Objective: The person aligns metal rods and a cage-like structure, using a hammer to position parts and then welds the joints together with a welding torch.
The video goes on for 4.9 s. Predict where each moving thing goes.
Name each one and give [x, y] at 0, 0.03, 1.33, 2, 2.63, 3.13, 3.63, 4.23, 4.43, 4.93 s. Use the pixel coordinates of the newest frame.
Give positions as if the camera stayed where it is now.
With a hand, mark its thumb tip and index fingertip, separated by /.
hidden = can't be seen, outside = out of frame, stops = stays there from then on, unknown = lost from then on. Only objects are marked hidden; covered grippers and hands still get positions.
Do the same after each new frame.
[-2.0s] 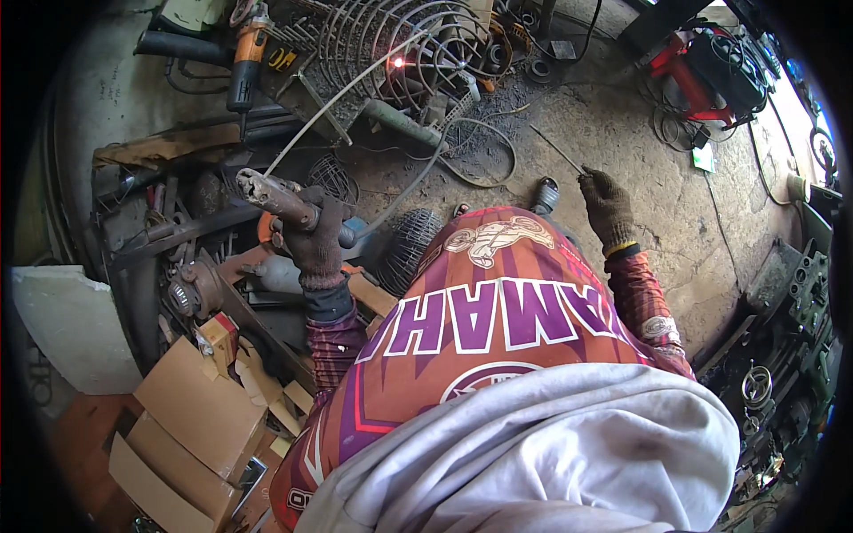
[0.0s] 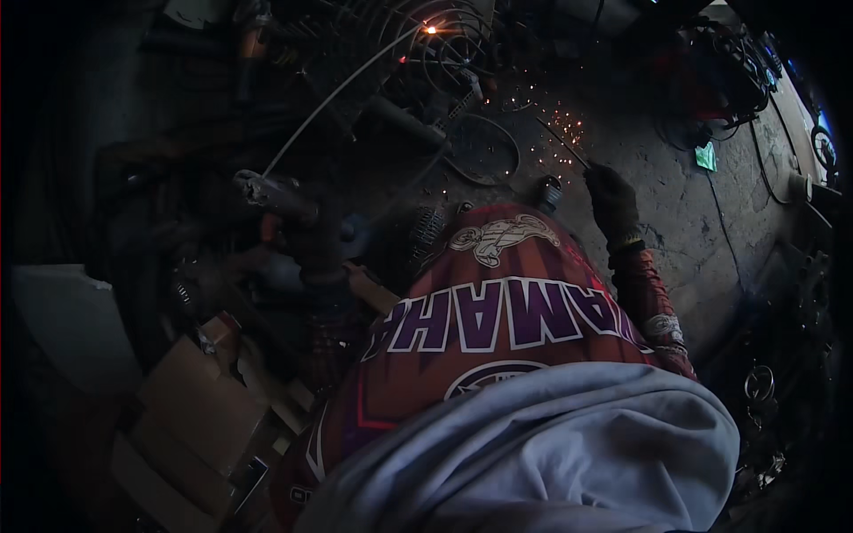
welding electrode holder with electrode: [283, 201] [283, 201] [284, 200] [266, 239] [255, 240] [241, 205] [222, 215] [204, 217] [195, 183] [267, 77]
short thin metal rod: [564, 144] [564, 144] [568, 139] [617, 27] [279, 148] [274, 193] [257, 204] [247, 207] [241, 176] [307, 113]
left hand: [336, 198]/[321, 190] [336, 199]/[322, 191] [324, 191]/[315, 184] [320, 211]/[302, 206] [292, 213]/[281, 195] [269, 193]/[265, 184] [250, 209]/[248, 195] [244, 207]/[231, 192] [236, 172]/[226, 159] [297, 87]/[299, 75]
right hand: [589, 174]/[590, 165] [588, 173]/[590, 165] [594, 168]/[594, 159] [612, 47]/[601, 34] [310, 173]/[308, 145] [322, 132]/[348, 104] outside outside outside [414, 182]/[429, 138]

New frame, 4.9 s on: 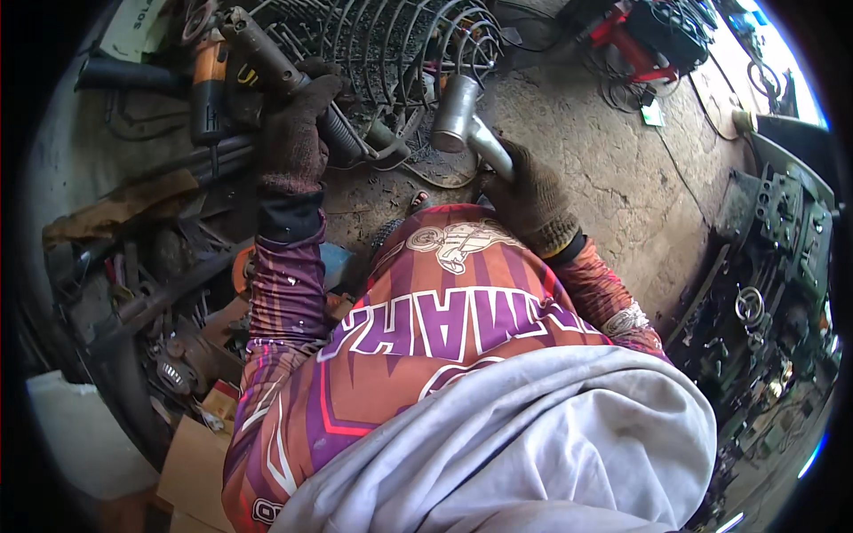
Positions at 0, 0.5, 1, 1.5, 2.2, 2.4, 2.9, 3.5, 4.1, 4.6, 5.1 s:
welding electrode holder with electrode: [280, 72] [297, 57] [297, 59] [287, 63] [281, 68] [282, 65] [275, 74] [273, 79] [249, 124] [242, 171] [323, 112]
short thin metal rod: [339, 116] [351, 112] [351, 110] [344, 118] [345, 124] [348, 118] [343, 115] [343, 120] [316, 141] [310, 170] [412, 160]
silver metal hammer: [472, 131] [476, 123] [500, 112] [499, 116] [570, 82] [577, 37] outside outside outside stops
left hand: [325, 83]/[322, 69] [343, 71]/[340, 62] [343, 76]/[339, 65] [333, 78]/[325, 67] [327, 83]/[316, 71] [333, 79]/[323, 69] [329, 88]/[317, 75] [325, 91]/[312, 81] [305, 121]/[292, 105] [305, 166]/[290, 144] [399, 133]/[386, 100]
right hand: [480, 184]/[493, 136] [478, 173]/[487, 139] [487, 168]/[498, 140] [488, 175]/[497, 144] [537, 118]/[533, 122] [544, 70]/[551, 64] outside outside [510, 43]/[465, 42] [482, 136]/[466, 145] [435, 194]/[426, 161]

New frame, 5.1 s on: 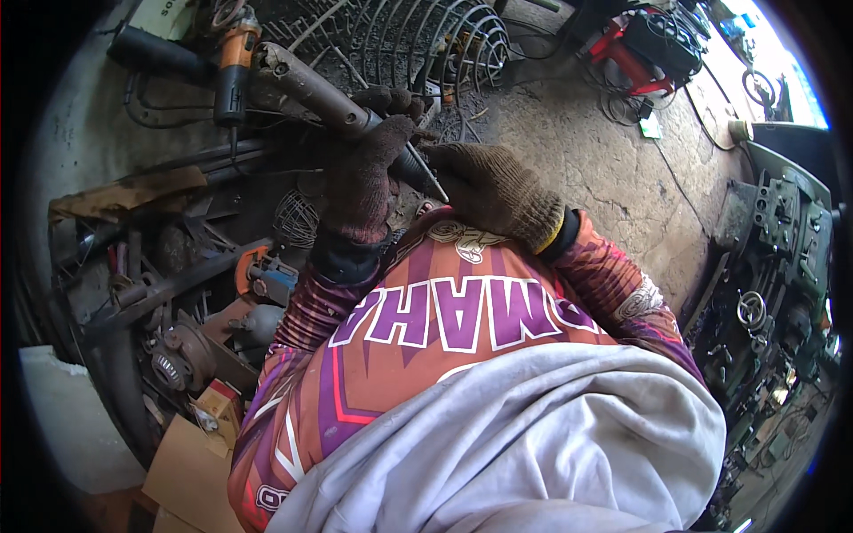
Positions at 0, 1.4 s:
welding electrode holder with electrode: [331, 104] [314, 252]
short thin metal rod: [413, 153] [526, 50]
left hand: [402, 125]/[390, 95] [368, 220]/[339, 204]
right hand: [436, 186]/[427, 156] [609, 65]/[567, 44]

